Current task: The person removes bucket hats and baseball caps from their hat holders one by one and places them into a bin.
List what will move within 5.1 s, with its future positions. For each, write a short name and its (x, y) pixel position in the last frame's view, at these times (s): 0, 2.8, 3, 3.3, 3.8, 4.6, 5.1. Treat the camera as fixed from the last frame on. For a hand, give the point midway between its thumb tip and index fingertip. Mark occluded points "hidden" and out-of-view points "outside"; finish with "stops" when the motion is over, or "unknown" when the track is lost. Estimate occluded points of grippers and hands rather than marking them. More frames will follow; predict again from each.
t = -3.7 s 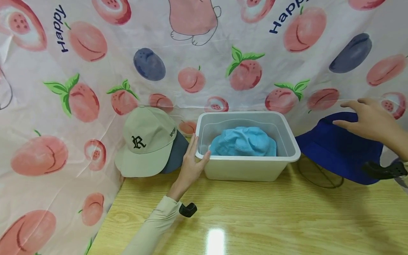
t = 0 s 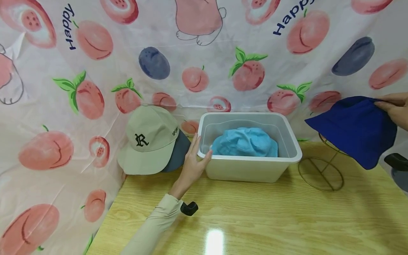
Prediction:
dark blue bucket hat: (356, 129) hidden hidden (343, 103) (325, 105) (288, 111) (265, 118)

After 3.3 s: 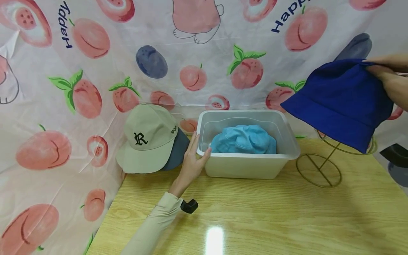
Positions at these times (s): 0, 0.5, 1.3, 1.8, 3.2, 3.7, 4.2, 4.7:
dark blue bucket hat: (341, 101) (323, 103) (286, 109) (263, 116) (246, 125) (239, 132) (237, 136) (238, 137)
right hand: (367, 57) (347, 60) (299, 75) (271, 86) (256, 100) (248, 116) (242, 124) (243, 125)

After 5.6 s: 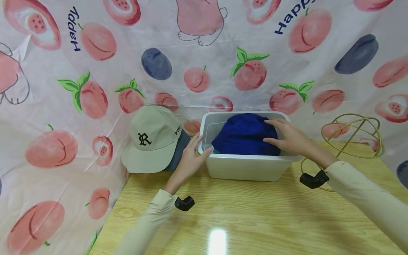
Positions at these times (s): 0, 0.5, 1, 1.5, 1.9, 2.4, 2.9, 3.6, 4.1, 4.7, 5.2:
left hand: (208, 142) (207, 142) (206, 142) (202, 137) (198, 134) (188, 126) (176, 119) (160, 112) (158, 115) (155, 114) (156, 118)
right hand: (264, 131) (277, 140) (288, 143) (290, 146) unknown

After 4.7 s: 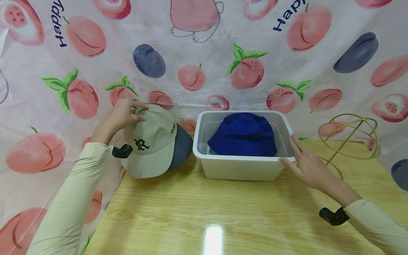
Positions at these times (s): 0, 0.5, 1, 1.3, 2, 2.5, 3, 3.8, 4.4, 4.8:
beige baseball cap with black R logo: (150, 142) (150, 141) (150, 142) (151, 141) (150, 141) (150, 140) (148, 132) (153, 118) (173, 110) (187, 109)
left hand: (148, 114) (149, 117) (148, 111) (148, 114) (146, 112) (142, 109) (137, 102) (133, 88) (147, 77) (161, 75)

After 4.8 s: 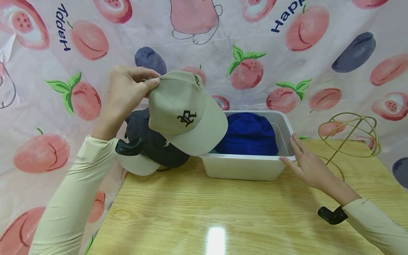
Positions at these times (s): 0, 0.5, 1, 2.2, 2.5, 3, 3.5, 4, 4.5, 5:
beige baseball cap with black R logo: (187, 113) (205, 111) (225, 114) (232, 127) (234, 130) (235, 133) (243, 135) stops
left hand: (162, 78) (180, 75) (200, 78) (217, 106) (213, 117) (215, 123) (224, 124) (231, 131) (234, 132) (229, 131)

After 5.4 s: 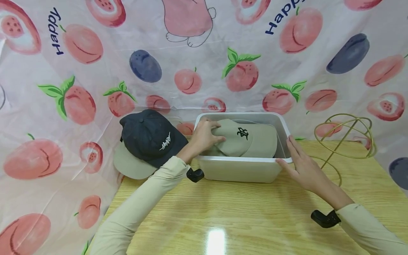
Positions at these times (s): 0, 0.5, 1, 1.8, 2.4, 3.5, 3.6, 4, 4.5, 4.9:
left hand: (224, 132) (221, 133) (217, 135) (204, 136) (193, 136) (173, 130) (170, 130) (162, 128) (150, 128) (150, 126)

